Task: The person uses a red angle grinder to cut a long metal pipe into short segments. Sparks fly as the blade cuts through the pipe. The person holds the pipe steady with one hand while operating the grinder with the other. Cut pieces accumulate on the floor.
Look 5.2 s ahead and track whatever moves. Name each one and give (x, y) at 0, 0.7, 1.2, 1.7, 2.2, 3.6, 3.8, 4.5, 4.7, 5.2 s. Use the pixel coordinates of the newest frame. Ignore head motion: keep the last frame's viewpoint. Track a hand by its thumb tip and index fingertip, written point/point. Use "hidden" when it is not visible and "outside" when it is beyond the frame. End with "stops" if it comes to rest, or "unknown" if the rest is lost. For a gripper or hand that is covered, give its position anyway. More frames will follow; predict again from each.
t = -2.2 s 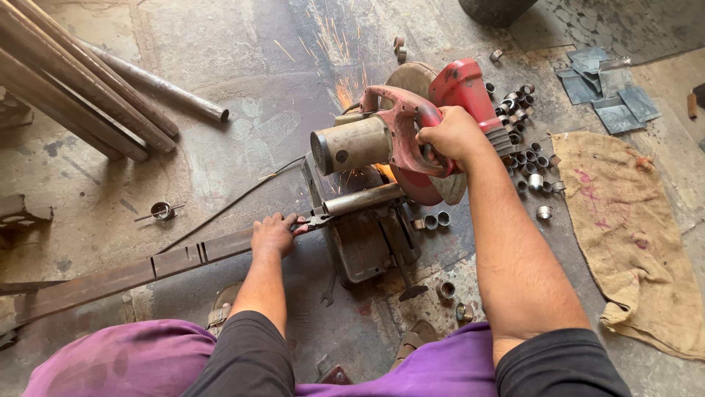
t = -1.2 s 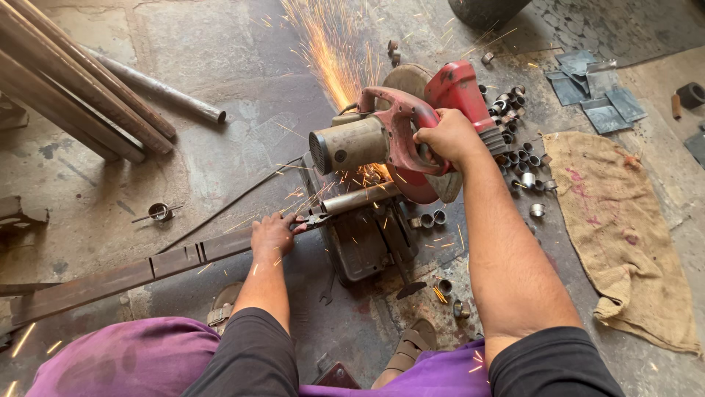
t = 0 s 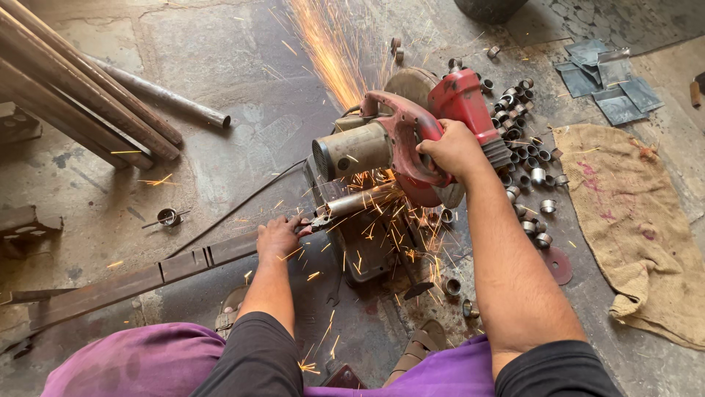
red chop saw: (405, 142) (407, 144) (408, 145) (409, 149) (409, 151) (409, 156) (410, 156) (411, 160) (410, 147) (402, 111)
right hand: (420, 148)/(424, 140) (422, 156)/(424, 146) (422, 160)/(426, 149) (425, 166)/(428, 154) (426, 173)/(430, 159) (426, 183)/(430, 167) (426, 183)/(429, 168) (428, 194)/(433, 176) (426, 175)/(432, 156) (413, 102)/(414, 97)

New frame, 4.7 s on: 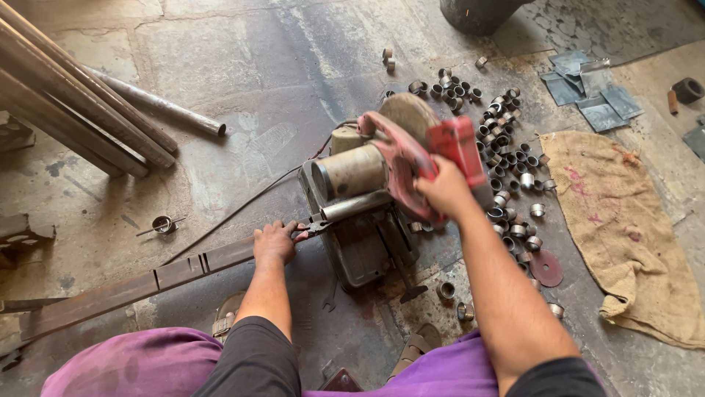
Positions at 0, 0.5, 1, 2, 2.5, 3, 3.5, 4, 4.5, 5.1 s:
red chop saw: (401, 157) (391, 122) (391, 126) (388, 129) (388, 131) (391, 140) stops
left hand: (307, 235)/(297, 225) (306, 233)/(299, 221) (291, 245)/(296, 229) (299, 247)/(299, 220) (306, 232)/(301, 215) (311, 231)/(302, 220) stops
right hand: (417, 183)/(422, 165) (402, 113)/(403, 107) (403, 118)/(402, 114) (400, 124)/(398, 118) (403, 128)/(401, 122) (407, 141)/(407, 133) (407, 142)/(408, 135) stops

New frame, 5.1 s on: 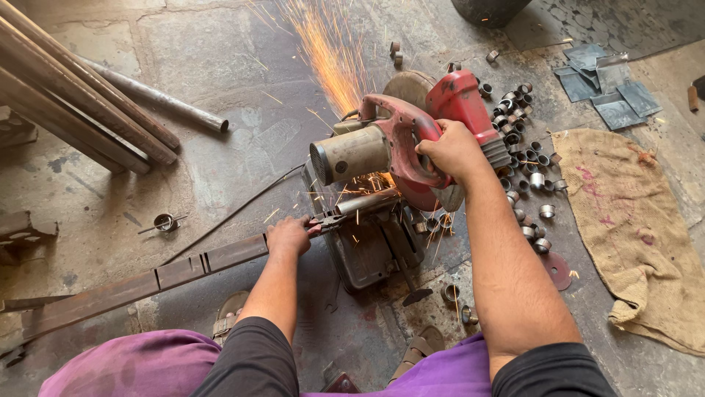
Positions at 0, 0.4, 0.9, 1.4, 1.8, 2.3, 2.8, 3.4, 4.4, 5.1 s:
red chop saw: (403, 142) (404, 143) (405, 146) (406, 149) (405, 150) (405, 153) (405, 157) (405, 160) stops
right hand: (420, 148)/(421, 140) (421, 151)/(422, 141) (422, 156)/(423, 145) (422, 162)/(423, 148) (423, 166)/(425, 152) (424, 171)/(427, 158) (424, 177)/(428, 163) (424, 184)/(428, 171) stops

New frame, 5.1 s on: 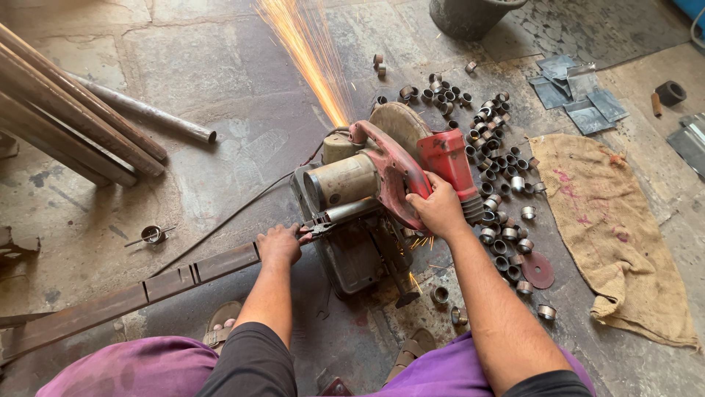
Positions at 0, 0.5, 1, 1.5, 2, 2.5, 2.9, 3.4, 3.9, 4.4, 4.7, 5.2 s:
red chop saw: (389, 170) (390, 171) (379, 123) (378, 119) (376, 121) (374, 122) (373, 124) (372, 127) (374, 142) (376, 146) stops
left hand: (310, 238)/(297, 227) (306, 234)/(297, 226) (296, 236)/(294, 222) (301, 234)/(293, 220) (291, 236)/(292, 217) (300, 236)/(299, 213) (297, 233)/(299, 208) (309, 229)/(301, 216) (310, 230)/(300, 223) (309, 229)/(300, 224) (313, 230)/(301, 225) (314, 230)/(303, 223)
right hand: (408, 196)/(412, 179) (408, 202)/(413, 182) (384, 111)/(387, 108) (382, 107)/(386, 104) (382, 111)/(386, 104) (382, 113)/(385, 107) (381, 117)/(383, 110) (379, 120)/(379, 112) (389, 139)/(389, 135) (391, 146)/(392, 141) stops

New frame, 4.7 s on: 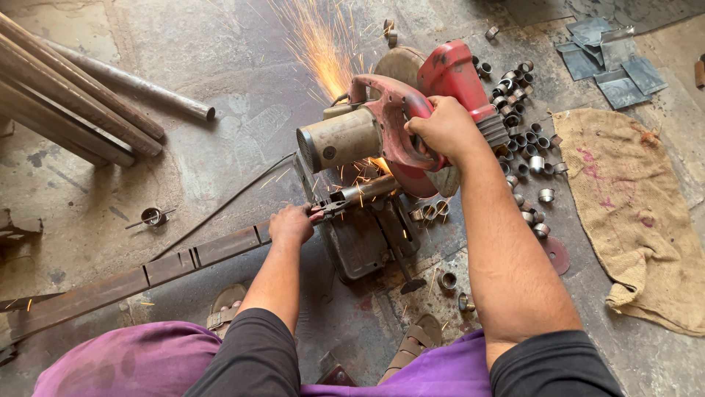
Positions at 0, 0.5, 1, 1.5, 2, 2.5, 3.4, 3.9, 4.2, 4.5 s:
red chop saw: (393, 127) (395, 128) (395, 128) (397, 130) (396, 134) (398, 136) (399, 140) (400, 142) stops
right hand: (410, 127)/(412, 121) (412, 129)/(415, 124) (411, 132)/(416, 126) (412, 136)/(417, 130) (414, 142)/(417, 133) (415, 147)/(418, 136) (417, 157)/(421, 145) (418, 162)/(423, 149) (419, 167)/(424, 153) (418, 170)/(424, 156)

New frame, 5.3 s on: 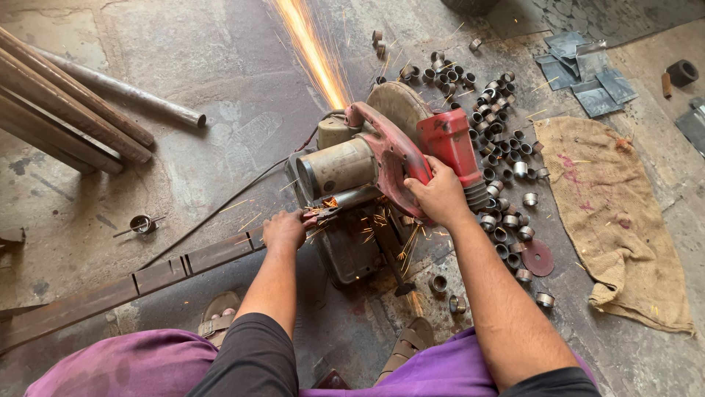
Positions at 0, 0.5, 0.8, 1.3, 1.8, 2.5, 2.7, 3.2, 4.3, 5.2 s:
red chop saw: (388, 156) (388, 157) (389, 157) (389, 158) (389, 158) (380, 112) (377, 103) (377, 106) (373, 110) (376, 135)
left hand: (317, 221)/(302, 215) (317, 222)/(304, 215) (317, 222)/(303, 216) (314, 221)/(304, 215) (316, 221)/(306, 212) (309, 222)/(306, 214) (311, 221)/(308, 214) (312, 214)/(302, 200) (320, 216)/(310, 209) (323, 215)/(309, 212)
right hand: (407, 181)/(412, 163) (407, 184)/(413, 167) (408, 185)/(413, 167) (408, 185)/(413, 168) (410, 186)/(415, 169) (388, 101)/(390, 98) (381, 86)/(387, 85) (383, 92)/(386, 88) (379, 100)/(382, 94) (391, 135)/(394, 129)

